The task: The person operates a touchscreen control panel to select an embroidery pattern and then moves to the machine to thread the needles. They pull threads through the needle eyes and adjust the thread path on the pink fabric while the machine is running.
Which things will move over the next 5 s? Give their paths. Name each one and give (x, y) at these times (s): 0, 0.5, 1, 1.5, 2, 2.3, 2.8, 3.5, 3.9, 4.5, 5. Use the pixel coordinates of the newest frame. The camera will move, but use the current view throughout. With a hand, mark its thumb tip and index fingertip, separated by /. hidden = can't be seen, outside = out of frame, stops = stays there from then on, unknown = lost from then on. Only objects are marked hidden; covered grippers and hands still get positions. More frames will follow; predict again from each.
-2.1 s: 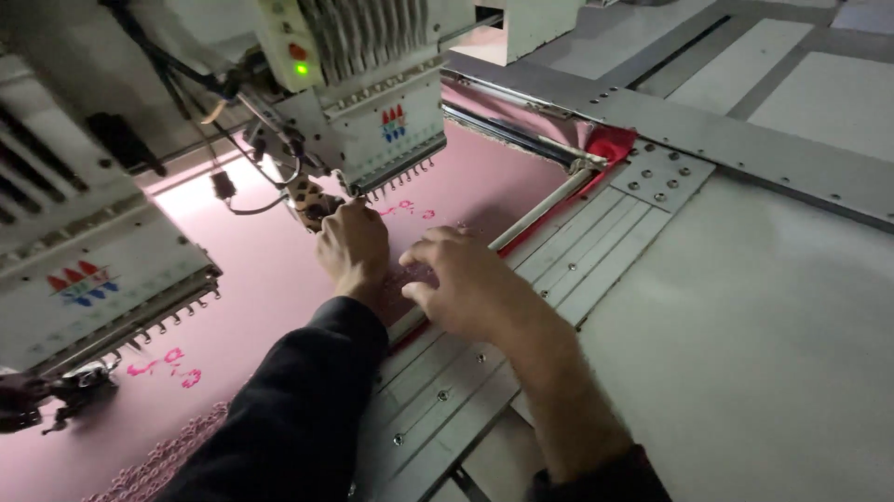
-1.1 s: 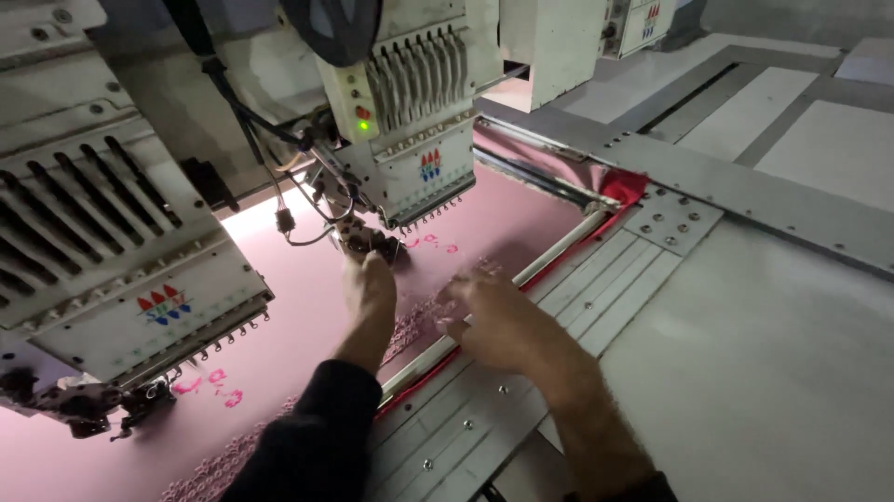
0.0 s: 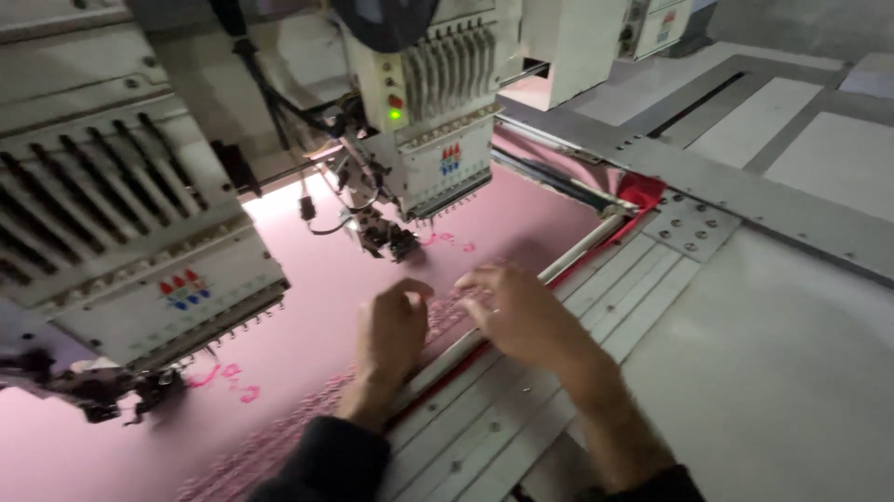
small wad of thread: hidden hidden hidden hidden hidden hidden hidden hidden hidden (269, 429) outside
left hand: (418, 300)/(431, 294) (428, 314)/(437, 315) (423, 317)/(440, 314) (427, 320)/(441, 322) (423, 323)/(441, 318) (421, 318)/(441, 314) (424, 322)/(441, 319) (424, 313)/(440, 314) (418, 308)/(431, 302) (234, 389)/(260, 369) outside
right hand: (463, 299)/(450, 292) (462, 218)/(491, 211) (447, 218)/(466, 207) (450, 223)/(451, 221) (478, 225)/(472, 217) (507, 199)/(502, 188) (446, 187)/(437, 191) (467, 189)/(458, 180) (430, 287)/(412, 262) (269, 460)/(269, 460) outside

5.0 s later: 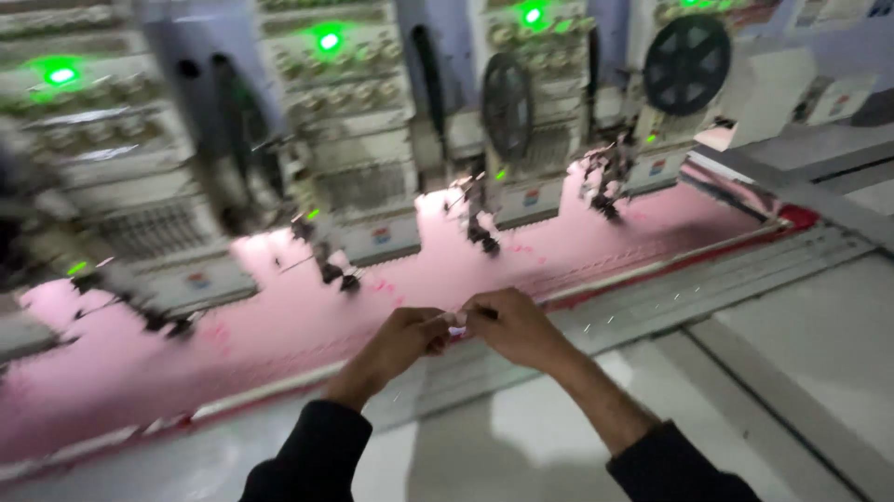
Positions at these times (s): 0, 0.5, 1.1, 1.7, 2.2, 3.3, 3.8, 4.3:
small wad of thread: (457, 321) (339, 490) hidden hidden hidden hidden hidden hidden
left hand: (448, 319)/(457, 328) (318, 494)/(330, 454) outside/(366, 501) outside outside outside outside outside
right hand: (467, 311)/(463, 324) (372, 466)/(353, 441) outside outside outside outside outside outside

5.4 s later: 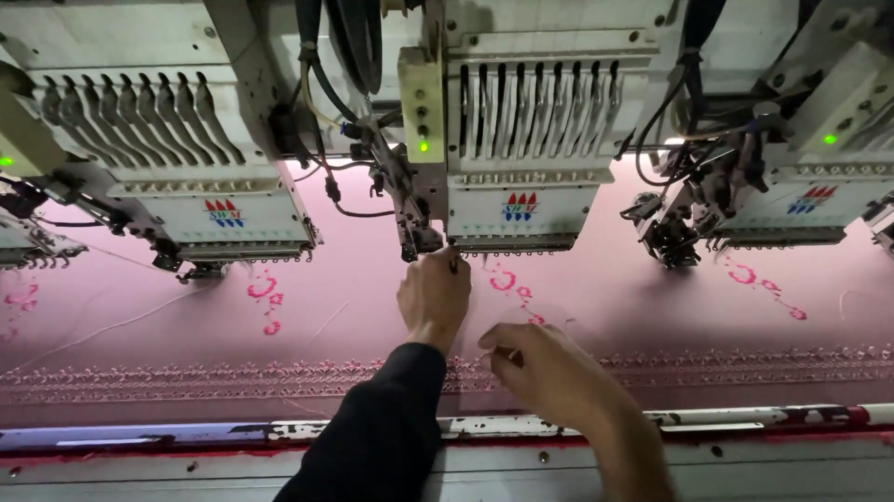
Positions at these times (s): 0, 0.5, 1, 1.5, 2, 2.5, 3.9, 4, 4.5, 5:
long white thread: (112, 325) (112, 325) (112, 325) (112, 325) (128, 338) (206, 284) (215, 247) (207, 254) hidden hidden
left hand: (453, 261)/(466, 265) (501, 274)/(510, 287) (494, 245)/(498, 250) (263, 323)/(269, 314) (246, 289)/(247, 290) (215, 289)/(210, 316) (250, 244)/(248, 238) (230, 252)/(232, 240) (129, 345)/(127, 357) (120, 342)/(108, 350)
right hand: (493, 358)/(479, 349) (536, 340)/(518, 328) (508, 348)/(498, 323) (332, 370)/(313, 349) (291, 371)/(272, 346) (289, 370)/(280, 347) (292, 365)/(276, 340) (290, 368)/(273, 339) (259, 385)/(246, 366) (259, 396)/(239, 371)

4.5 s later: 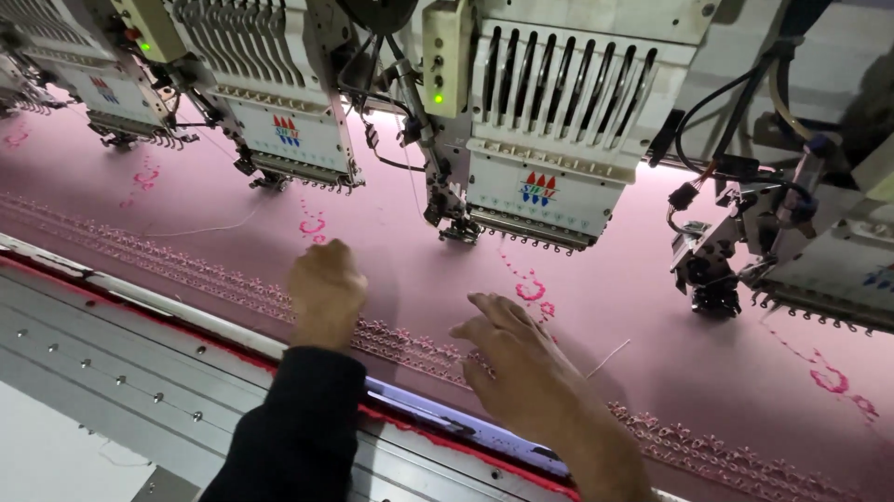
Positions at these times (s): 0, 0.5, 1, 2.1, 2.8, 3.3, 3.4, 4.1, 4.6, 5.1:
short white thread scrap: (609, 357) (609, 357) (595, 386) hidden hidden hidden hidden hidden hidden hidden
left hand: (347, 279)/(343, 289) (345, 274)/(337, 278) (582, 390)/(569, 397) (549, 414)/(547, 413) (619, 430)/(609, 422) (524, 384)/(517, 395) (522, 393)/(515, 411) unknown
right hand: (468, 360)/(453, 335) (466, 371)/(448, 339) (641, 350)/(600, 326) (648, 420)/(609, 394) (653, 409)/(616, 385) (619, 421)/(583, 366) (593, 427)/(562, 370) unknown

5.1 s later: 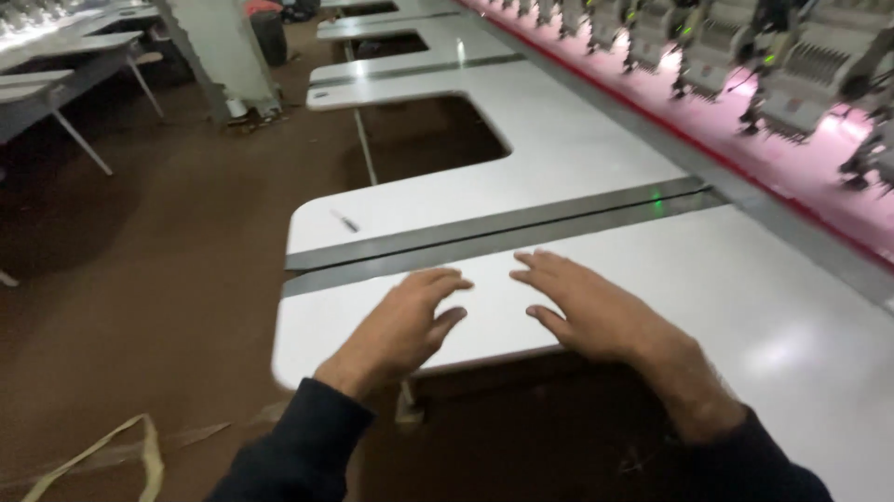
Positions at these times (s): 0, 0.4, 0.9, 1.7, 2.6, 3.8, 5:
left hand: (463, 311)/(470, 286) (327, 337)/(336, 293) (265, 268)/(279, 233) (285, 185)/(312, 164) (462, 128)/(492, 123) (815, 185)/(831, 186) outside
right hand: (526, 310)/(512, 276) (430, 347)/(425, 305) (367, 278)/(370, 245) (352, 217)/(379, 195) (476, 169)/(507, 156) (838, 206)/(865, 194) outside

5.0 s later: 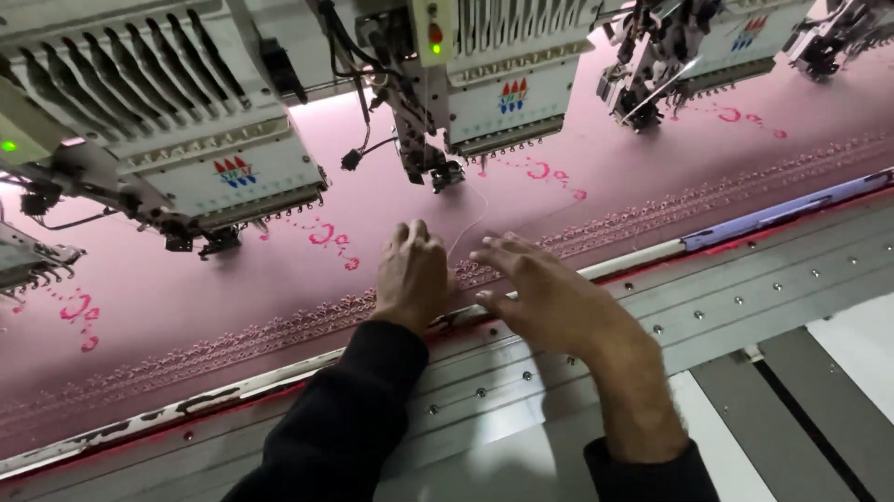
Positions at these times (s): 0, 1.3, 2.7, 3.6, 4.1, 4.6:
thin pale embroidery thread: (472, 223) (447, 231) (460, 210) (478, 148) (441, 195) hidden
left hand: (444, 267)/(436, 258) (448, 284)/(460, 289) (462, 230)/(453, 260) (470, 160)/(476, 151) (449, 201)/(445, 206) (322, 258)/(325, 266)
right hand: (477, 300)/(465, 253) (486, 304)/(487, 259) (495, 256)/(490, 225) (494, 250)/(485, 222) (454, 257)/(459, 232) (390, 284)/(385, 253)

